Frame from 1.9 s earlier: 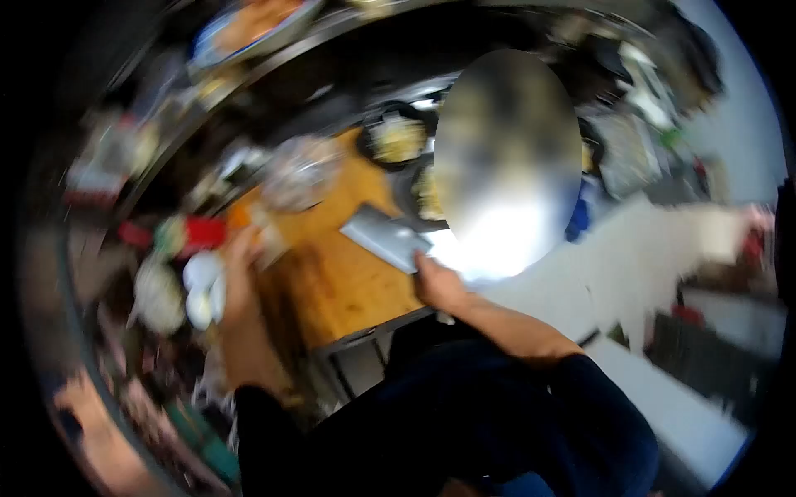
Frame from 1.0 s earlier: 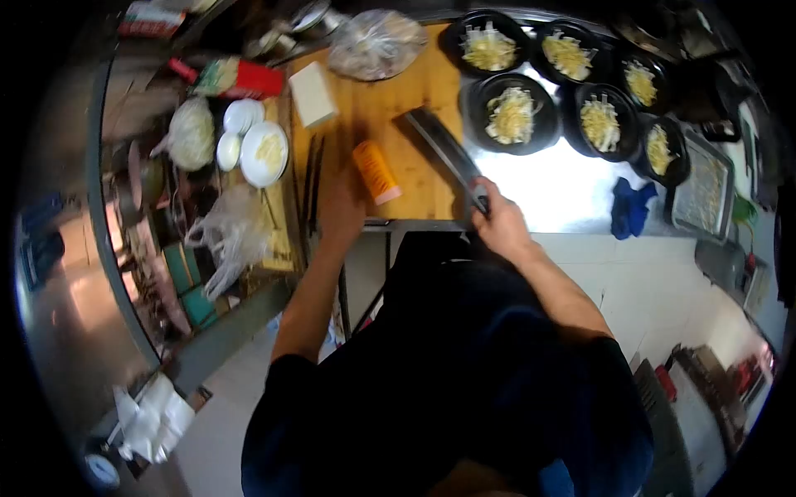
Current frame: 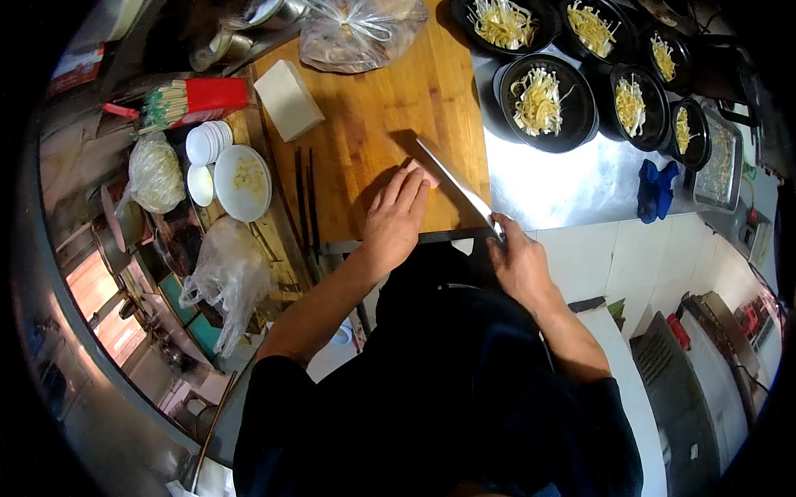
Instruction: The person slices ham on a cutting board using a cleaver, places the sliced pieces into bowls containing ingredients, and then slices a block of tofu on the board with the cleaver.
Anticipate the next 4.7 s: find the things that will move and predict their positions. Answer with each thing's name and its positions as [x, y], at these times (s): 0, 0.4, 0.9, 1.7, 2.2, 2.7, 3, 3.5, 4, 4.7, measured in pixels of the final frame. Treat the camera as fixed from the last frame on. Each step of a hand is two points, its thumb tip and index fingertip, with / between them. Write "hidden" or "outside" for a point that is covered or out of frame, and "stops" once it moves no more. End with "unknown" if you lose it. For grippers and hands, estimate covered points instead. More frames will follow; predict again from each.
steel cleaver: [455, 183] [428, 193] [424, 191] [426, 191] [426, 190] [427, 190] [426, 189] stops
ham block in orange wrapper: [410, 184] [408, 172] [404, 168] [404, 167] [402, 167] [403, 167] [402, 167] hidden hidden hidden
right hand: [494, 245]/[497, 218] [483, 251]/[482, 213] [483, 245]/[479, 204] [485, 245]/[481, 205] [483, 238]/[481, 205] [483, 236]/[481, 204] [483, 234]/[480, 205] [485, 236]/[481, 203] [484, 230]/[478, 200] [484, 220]/[476, 198]

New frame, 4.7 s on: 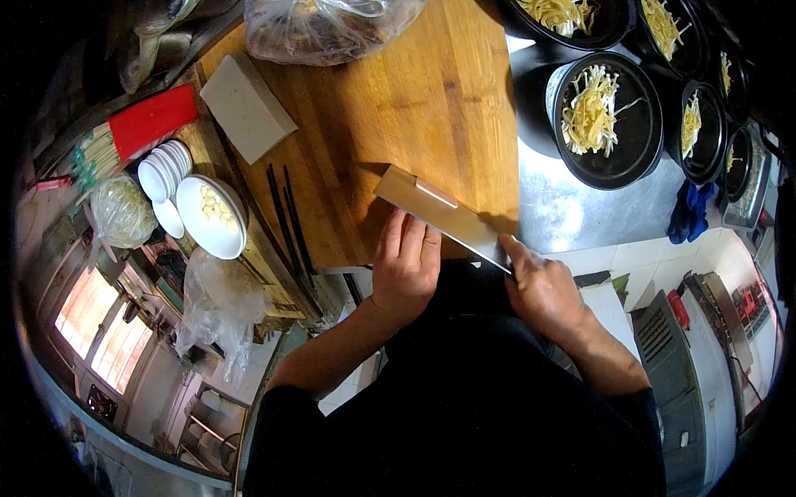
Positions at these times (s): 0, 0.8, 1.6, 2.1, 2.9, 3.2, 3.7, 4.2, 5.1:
steel cleaver: [443, 215] [473, 239] [534, 237] [454, 241] [443, 236] [442, 233] [440, 231] [441, 229] [438, 224]
ham block in orange wrapper: hidden [421, 325] [421, 325] [425, 251] [414, 235] [413, 228] [413, 226] [415, 220] hidden
pink ham slice: [437, 194] [437, 194] [439, 119] [432, 114] stops
left hand: [432, 239]/[430, 215] [360, 238]/[348, 208] [424, 134]/[416, 115] [429, 250]/[425, 229] [424, 249]/[424, 225] [423, 255]/[423, 222] [423, 248]/[422, 223] [425, 248]/[423, 223] [422, 242]/[420, 216]
right hand: [516, 267]/[508, 237] [543, 292]/[548, 243] [566, 304]/[578, 272] [515, 308]/[521, 268] [509, 299]/[512, 260] [508, 298]/[510, 256] [506, 294]/[510, 253] [507, 292]/[510, 249] [510, 281]/[509, 242]

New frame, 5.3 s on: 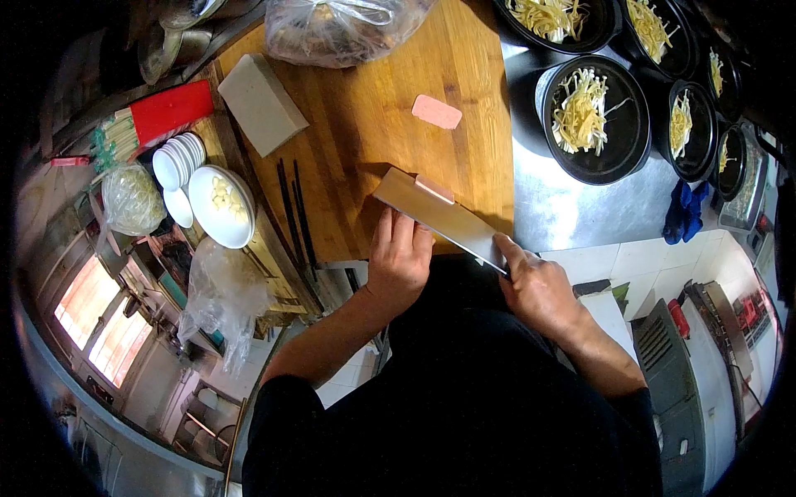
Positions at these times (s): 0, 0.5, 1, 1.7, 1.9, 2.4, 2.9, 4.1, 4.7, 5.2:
steel cleaver: [439, 216] [441, 210] [457, 212] [485, 223] [496, 213] [542, 218] [534, 214] [432, 220] stops
ham block in orange wrapper: hidden hidden [412, 258] [412, 258] [412, 258] [421, 215] [376, 191] [409, 196] stops
pink ham slice: [435, 189] [435, 189] [444, 176] [447, 204] [443, 169] [437, 116] stops
left hand: [425, 232]/[423, 207] [428, 240]/[428, 202] [407, 265]/[400, 240] [443, 214]/[438, 193] [433, 191]/[424, 173] [428, 236]/[405, 204] [373, 208]/[355, 181] [411, 229]/[413, 217] [411, 227]/[413, 207] [412, 230]/[414, 206]
right hand: [507, 272]/[505, 235] [506, 263]/[500, 229] [521, 268]/[529, 213] [541, 271]/[536, 234] [545, 273]/[550, 234] [568, 291]/[582, 263] [560, 293]/[572, 265] [494, 283]/[496, 238] stops

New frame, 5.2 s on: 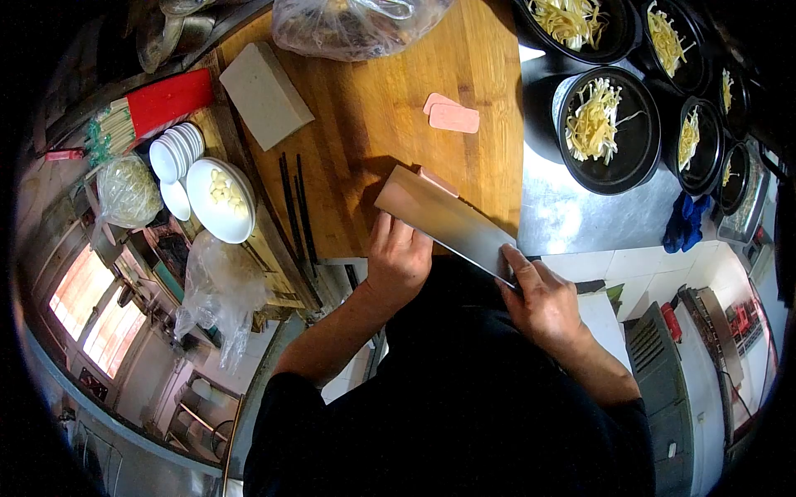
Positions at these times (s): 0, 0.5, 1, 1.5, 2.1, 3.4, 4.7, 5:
steel cleaver: [445, 220] [446, 220] [445, 219] [446, 218] [446, 215] [443, 208] [452, 220] [481, 205]
ham block in orange wrapper: [423, 198] [422, 198] [423, 198] [424, 197] hidden hidden [417, 224] [419, 211]
right hand: [502, 287]/[510, 244] [503, 286]/[509, 244] [504, 287]/[511, 240] [506, 284]/[512, 238] [507, 281]/[511, 235] [505, 271]/[508, 231] [504, 282]/[511, 251] [517, 274]/[525, 243]

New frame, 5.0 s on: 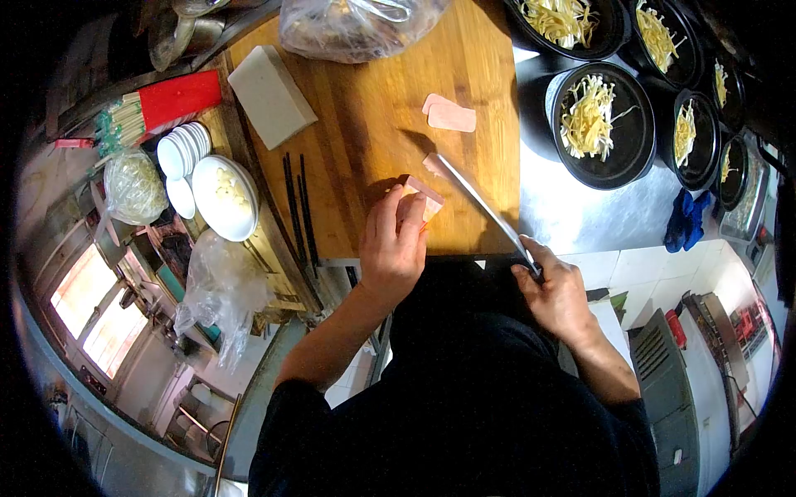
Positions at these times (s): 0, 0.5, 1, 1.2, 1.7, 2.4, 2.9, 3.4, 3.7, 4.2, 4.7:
steel cleaver: [480, 203] [450, 224] [443, 232] [442, 231] [440, 231] [440, 229] [440, 227] [436, 222] [434, 218] [434, 212] [411, 222]
left hand: [420, 231]/[418, 196] [417, 235]/[416, 209] [413, 230]/[412, 214] [413, 231]/[411, 214] [413, 231]/[411, 215] [414, 231]/[413, 213] [418, 232]/[416, 213] [420, 230]/[417, 210] [420, 228]/[417, 207] [423, 229]/[416, 206] [401, 240]/[397, 217]
right hand: [517, 271]/[524, 240] [504, 288]/[509, 252] [500, 292]/[504, 248] [499, 292]/[504, 248] [500, 290]/[504, 247] [503, 287]/[503, 245] [503, 287]/[502, 245] [499, 282]/[499, 241] [497, 279]/[496, 236] [493, 268]/[492, 232] [489, 275]/[486, 227]

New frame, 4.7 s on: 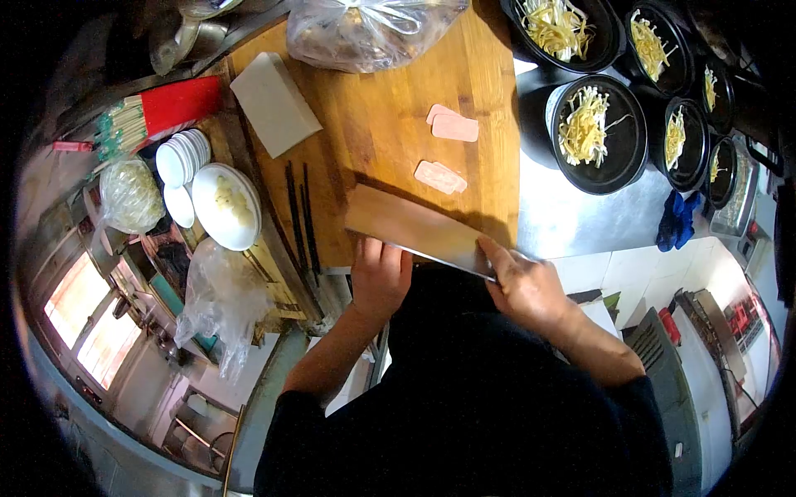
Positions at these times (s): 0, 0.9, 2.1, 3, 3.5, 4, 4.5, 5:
steel cleaver: [417, 230] [486, 244] [440, 249] [441, 245] [441, 244] [441, 244] [439, 240] [433, 233]
left hand: [406, 248]/[401, 225] [426, 243]/[411, 200] [418, 249]/[418, 230] [419, 247]/[416, 231] [420, 246]/[417, 228] stops
right hand: [492, 279]/[489, 233] [527, 301]/[534, 271] [504, 302]/[505, 261] [505, 298]/[504, 256] [510, 291]/[505, 256] [509, 290]/[504, 255] [506, 291]/[503, 252] [501, 284]/[497, 245]

